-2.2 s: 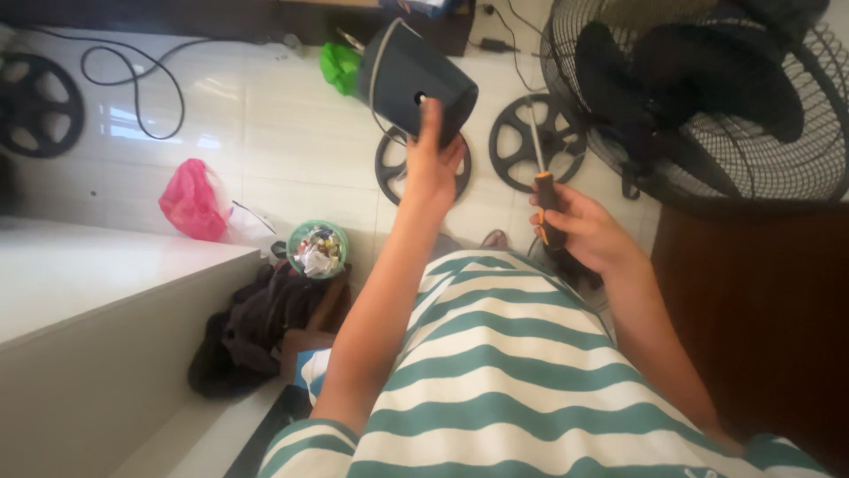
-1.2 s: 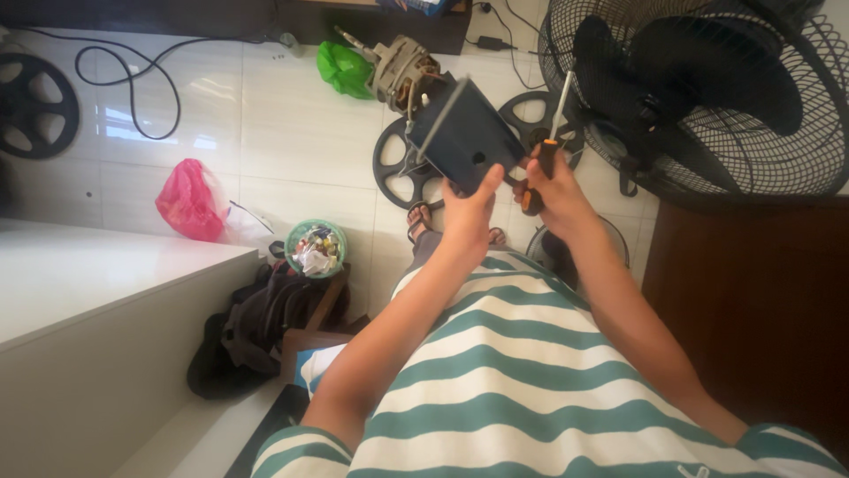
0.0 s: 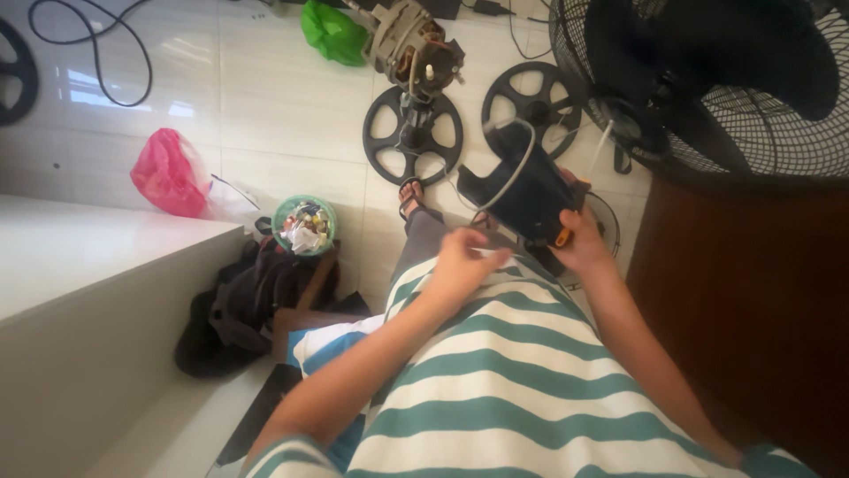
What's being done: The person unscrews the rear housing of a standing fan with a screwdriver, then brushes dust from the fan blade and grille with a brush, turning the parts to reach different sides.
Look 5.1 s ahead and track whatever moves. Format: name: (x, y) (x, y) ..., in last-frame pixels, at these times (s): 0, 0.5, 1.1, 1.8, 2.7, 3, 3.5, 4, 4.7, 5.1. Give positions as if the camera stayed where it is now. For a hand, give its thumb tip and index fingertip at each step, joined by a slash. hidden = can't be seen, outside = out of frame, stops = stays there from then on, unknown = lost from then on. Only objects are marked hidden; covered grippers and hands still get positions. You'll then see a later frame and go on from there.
dark cup-shaped fan motor housing: (525, 189) (537, 204) (530, 223) (551, 263) (560, 265) (579, 281) (626, 373) (643, 384) (548, 276) (425, 239)
orange and black screwdriver: (584, 183) (594, 202) (582, 218) (604, 264) (615, 268) (651, 244) (660, 286) (668, 317) (606, 307) (553, 256)
thin gray wire: (515, 175) (532, 191) (464, 151) hidden hidden (431, 180) (431, 180) hidden hidden hidden
left hand: (506, 251)/(484, 241) (496, 226)/(493, 220) (445, 156)/(448, 150) (434, 120)/(438, 121) (470, 181)/(490, 178) (533, 313)/(567, 206) (587, 370)/(660, 280) (618, 395)/(689, 315) (532, 335)/(520, 236) (431, 304)/(405, 213)
right hand: (566, 215)/(553, 169) (571, 229)/(562, 195) (571, 251)/(554, 214) (583, 293)/(575, 255) (597, 309)/(581, 266) (598, 300)/(584, 259) (609, 348)/(600, 313) (618, 361)/(607, 340) (585, 302)/(583, 313) (532, 263)/(529, 268)

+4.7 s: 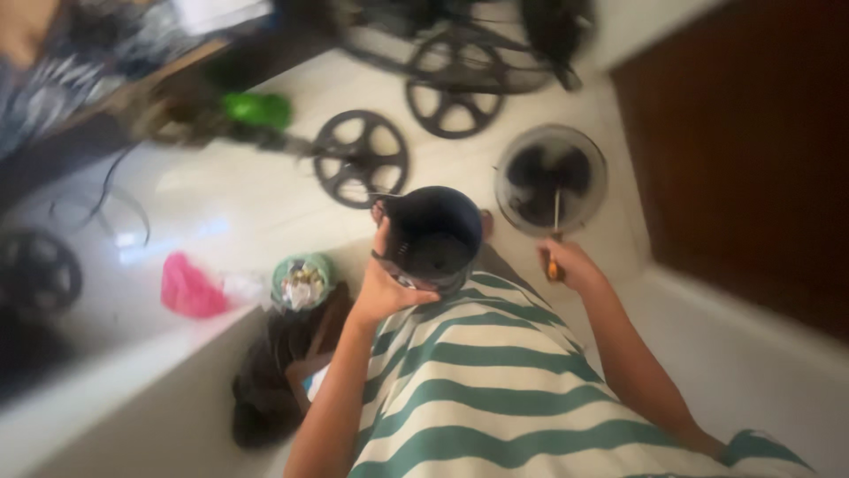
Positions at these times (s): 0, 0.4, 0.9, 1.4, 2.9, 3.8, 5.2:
dark cup-shaped fan motor housing: (430, 239) (299, 258) (164, 328) (81, 302) (149, 170) (137, 165) (84, 108)
orange and black screwdriver: (556, 236) (464, 214) (165, 212) (55, 155) (197, 155) (182, 159) hidden
left hand: (436, 300)/(389, 214) (321, 313)/(282, 244) (192, 364)/(169, 336) (125, 318)/(65, 314) (148, 187)/(132, 155) (126, 190)/(121, 151) (82, 132)/(57, 103)
right hand: (534, 240)/(537, 253) (450, 230)/(453, 235) (172, 226)/(186, 239) (55, 170)/(62, 177) (189, 150)/(190, 157) (170, 162)/(186, 152) (137, 23)/(139, 14)

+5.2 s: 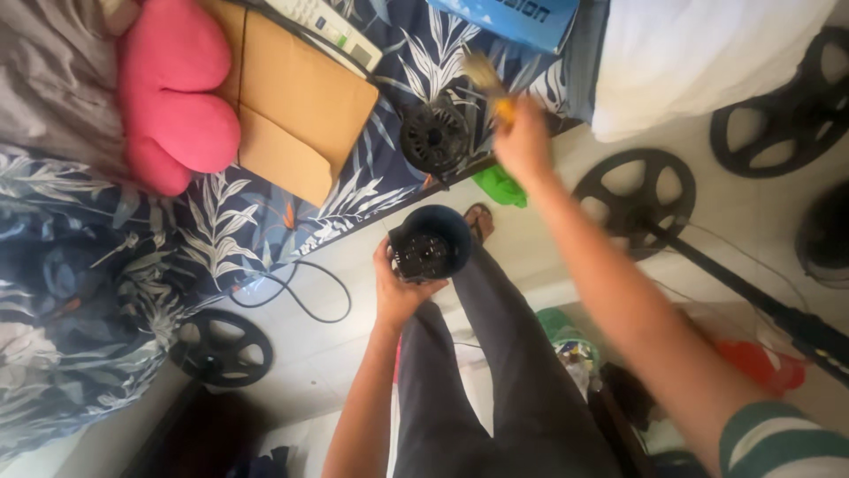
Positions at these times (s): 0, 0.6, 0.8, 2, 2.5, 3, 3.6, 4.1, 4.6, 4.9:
dark cup-shaped fan motor housing: (430, 244) (387, 303) (403, 349) outside outside outside outside outside outside outside
yellow-handled paintbrush: (499, 101) (568, 245) outside outside outside outside outside outside outside outside
round black slotted motor cover: (436, 137) (492, 185) (584, 329) outside outside outside outside outside outside outside
left hand: (444, 283)/(387, 238) (411, 351)/(343, 299) (422, 429)/(371, 346) outside outside outside outside outside outside outside
right hand: (499, 112)/(503, 98) (518, 191)/(523, 205) (618, 353)/(615, 342) outside outside outside outside outside outside outside

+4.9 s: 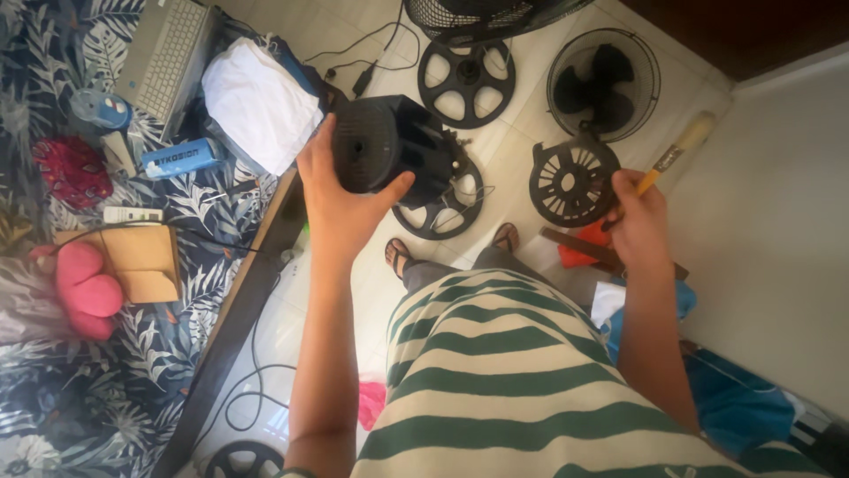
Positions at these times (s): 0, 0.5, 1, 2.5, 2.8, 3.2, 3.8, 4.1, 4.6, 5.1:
dark cup-shaped fan motor housing: (387, 149) (411, 166) (432, 159) (459, 197) stops
yellow-handled paintbrush: (658, 169) (663, 175) (666, 182) (564, 220) (582, 208) (690, 213) outside outside outside outside
round black slotted motor cover: (573, 182) (577, 185) (582, 188) (513, 249) (518, 238) (557, 228) (718, 147) (814, 150) (798, 140) (790, 80)
left hand: (407, 181)/(328, 116) (412, 227)/(375, 111) (440, 220)/(406, 99) (521, 261)/(506, 234) (517, 243)/(508, 216) (515, 214)/(557, 222) (652, 121)/(722, 155) (777, 92)/(813, 160) (776, 86)/(788, 144) (747, 21)/(797, 76)
right hand: (620, 178)/(616, 174) (625, 180)/(620, 177) (628, 187)/(623, 184) (541, 226)/(532, 221) (559, 211)/(550, 220) (670, 234)/(664, 232) outside outside outside outside

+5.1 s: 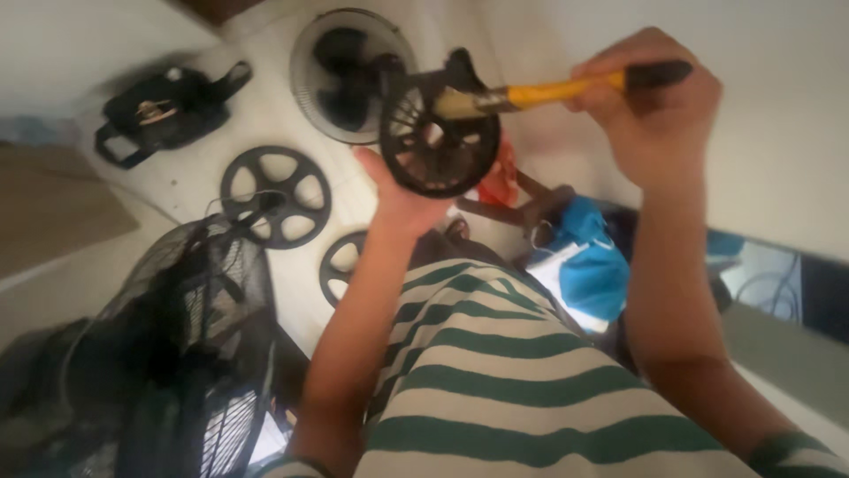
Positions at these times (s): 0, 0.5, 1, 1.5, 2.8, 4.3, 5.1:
yellow-handled paintbrush: (557, 90) (383, 46) (337, 131) (343, 210) (317, 264) (332, 314) (304, 273)
round black slotted motor cover: (439, 133) (352, 146) (327, 199) (347, 243) (327, 272) (340, 266) (343, 252)
left hand: (354, 148)/(440, 111) (295, 182)/(366, 121) (303, 255)/(314, 182) (356, 285)/(343, 239) (341, 309)/(321, 262) (329, 326)/(312, 257) (319, 325)/(306, 237)
right hand: (590, 82)/(604, 69) (399, 39)/(408, 16) (348, 117)/(334, 100) (345, 200)/(338, 188) (320, 263)/(306, 254) (344, 306)/(329, 302) (304, 262)/(289, 240)

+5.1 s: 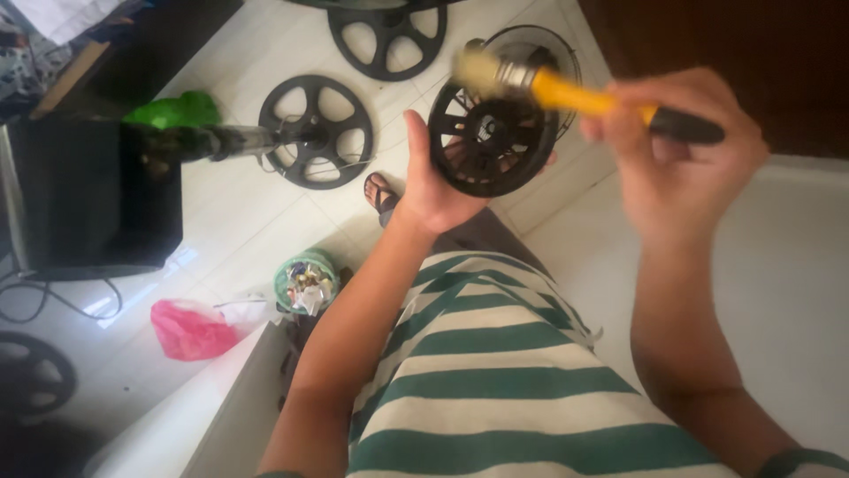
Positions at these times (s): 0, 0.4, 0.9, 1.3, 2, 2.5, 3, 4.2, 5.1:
yellow-handled paintbrush: (581, 100) (689, 72) (641, 119) (603, 170) (645, 170) (673, 155) (720, 71) (676, 94) (845, 117)
round black slotted motor cover: (492, 130) (507, 122) (501, 131) (513, 72) (537, 91) (527, 83) (497, 93) (604, 123) (608, 151)
left hand: (398, 111)/(499, 86) (405, 112)/(517, 87) (420, 105)/(506, 105) (495, 11)/(524, 33) (501, 33)/(538, 59) (425, 68)/(540, 62) (386, 115)/(509, 55) (604, 235)/(595, 69) (609, 288)/(576, 45)
right hand: (617, 101)/(632, 82) (692, 109)/(708, 90) (646, 145)/(663, 132) (588, 188)/(612, 177) (638, 199)/(658, 192) (715, 159)/(727, 151) (754, 106)/(768, 80) (721, 116)/(703, 110) outside

